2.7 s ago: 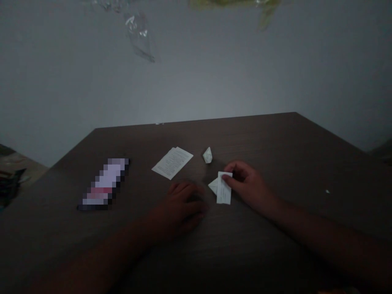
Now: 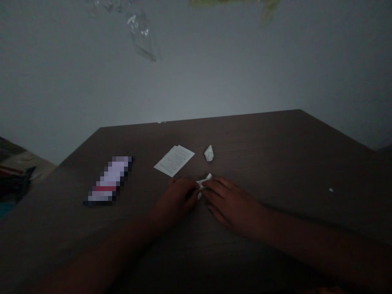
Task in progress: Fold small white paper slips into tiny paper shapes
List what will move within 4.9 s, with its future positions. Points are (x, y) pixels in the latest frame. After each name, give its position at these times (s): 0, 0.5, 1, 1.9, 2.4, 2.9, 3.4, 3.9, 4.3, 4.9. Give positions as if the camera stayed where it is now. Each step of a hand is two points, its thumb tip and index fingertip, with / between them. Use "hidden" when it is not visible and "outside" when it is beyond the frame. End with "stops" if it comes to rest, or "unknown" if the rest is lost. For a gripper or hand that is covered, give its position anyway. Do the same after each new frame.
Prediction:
left hand: (195, 192)/(198, 194) (193, 191)/(200, 185) (190, 191)/(202, 185) (185, 198)/(202, 186) (191, 203)/(203, 187) (192, 199)/(199, 187) (191, 198)/(197, 184) (192, 199)/(199, 185) (191, 199)/(197, 197) (191, 197)/(201, 191)
right hand: (207, 204)/(196, 196) (207, 210)/(195, 197) (209, 220)/(196, 197) (209, 225)/(195, 203) (209, 226)/(193, 205) (208, 223)/(194, 196) (212, 200)/(203, 188) (214, 194)/(205, 184) (216, 189)/(207, 181) (211, 197)/(205, 191)

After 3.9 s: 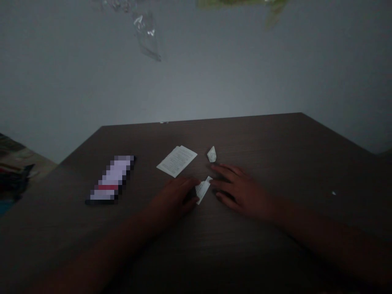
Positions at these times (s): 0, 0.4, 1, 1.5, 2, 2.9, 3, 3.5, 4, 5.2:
partly folded white paper slip: (203, 189) (203, 189) (203, 188) (208, 197) (210, 202) (208, 197) (209, 199) (215, 184) (209, 198) (213, 192)
left hand: (194, 199)/(201, 186) (192, 200)/(199, 198) (193, 197)/(203, 191) (199, 200)/(209, 199) (201, 208)/(207, 210) (200, 201)/(205, 205) (202, 203)/(204, 209) (183, 187)/(186, 190) (202, 203)/(204, 209) (199, 194)/(204, 202)
right hand: (216, 195)/(206, 184) (218, 190)/(209, 181) (213, 197)/(207, 191) (210, 199)/(210, 201) (213, 203)/(208, 208) (212, 199)/(209, 204) (213, 200)/(209, 206) (224, 185)/(219, 188) (214, 199)/(208, 204) (222, 191)/(214, 189)

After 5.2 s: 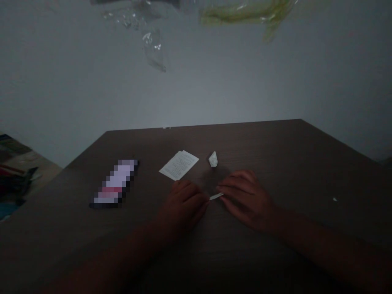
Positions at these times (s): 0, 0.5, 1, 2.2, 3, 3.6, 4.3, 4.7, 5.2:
partly folded white paper slip: (214, 197) (216, 197) (214, 193) (217, 196) (213, 203) (213, 197) (210, 203) (212, 205) (212, 208)
left hand: (201, 199)/(206, 207) (204, 199)/(206, 209) (206, 197)/(208, 202) (206, 203)/(210, 206) (203, 211)/(202, 199) (201, 205)/(203, 209) (196, 206)/(200, 200) (200, 208)/(206, 209) (201, 208)/(210, 209)
right hand: (223, 195)/(216, 193) (227, 192)/(224, 197) (223, 194)/(217, 197) (231, 191)/(229, 200) (224, 199)/(222, 198) (220, 202)/(221, 206) (222, 203)/(220, 207) (218, 206)/(211, 206) (218, 208)/(211, 210)

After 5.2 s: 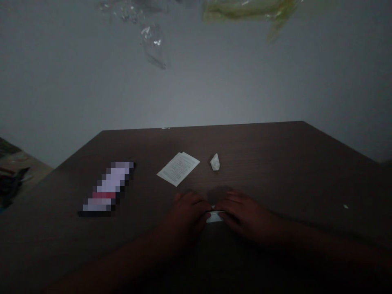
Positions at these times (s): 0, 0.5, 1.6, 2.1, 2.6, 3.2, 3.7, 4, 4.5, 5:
partly folded white paper slip: (214, 215) (214, 216) (213, 210) (214, 207) (213, 208) (211, 206) stops
left hand: (203, 215)/(212, 216) (199, 218)/(207, 217) (201, 217)/(202, 222) (198, 215)/(204, 214) (198, 212)/(205, 215) (194, 209)/(197, 212) (195, 209)/(195, 211) (195, 210)/(197, 211) (195, 211)/(196, 210) (196, 208)/(199, 211)
right hand: (221, 216)/(213, 218) (222, 214)/(216, 219) (223, 213)/(217, 220) (225, 211)/(222, 213) (221, 209)/(219, 216) (222, 208)/(220, 213) stops

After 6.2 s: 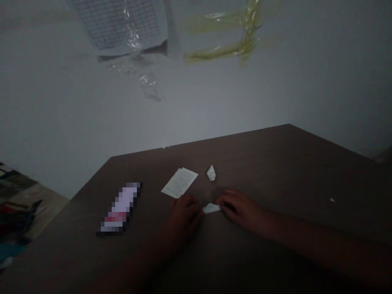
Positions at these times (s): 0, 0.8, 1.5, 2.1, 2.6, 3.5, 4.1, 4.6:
partly folded white paper slip: (211, 208) (212, 201) (214, 200) (212, 201) (212, 202) (215, 207) stops
left hand: (198, 212)/(201, 217) (201, 206)/(205, 208) (201, 205)/(207, 201) (201, 206)/(205, 203) (201, 212)/(210, 207) (211, 222)/(214, 218) (210, 222)/(214, 213) (207, 214)/(210, 214)

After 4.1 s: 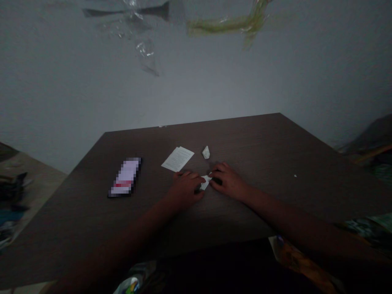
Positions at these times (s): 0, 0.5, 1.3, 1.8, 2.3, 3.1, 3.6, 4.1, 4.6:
partly folded white paper slip: (205, 182) (206, 182) (207, 183) (207, 184) (205, 191) (206, 195) (201, 182) (203, 177) (202, 180)
left hand: (201, 191)/(204, 185) (199, 186)/(201, 186) (198, 187)/(207, 186) (200, 189)/(206, 187) (199, 198)/(207, 185) (202, 197)/(208, 193) (202, 178)/(203, 181) (203, 173)/(203, 177) (203, 178)/(203, 178)
right hand: (209, 182)/(206, 179) (215, 179)/(210, 181) (212, 184)/(211, 187) (214, 190)/(211, 188) (213, 198)/(209, 193) (211, 197)/(209, 197) (207, 176)/(207, 175) (208, 177)/(208, 175) (210, 182)/(207, 183)

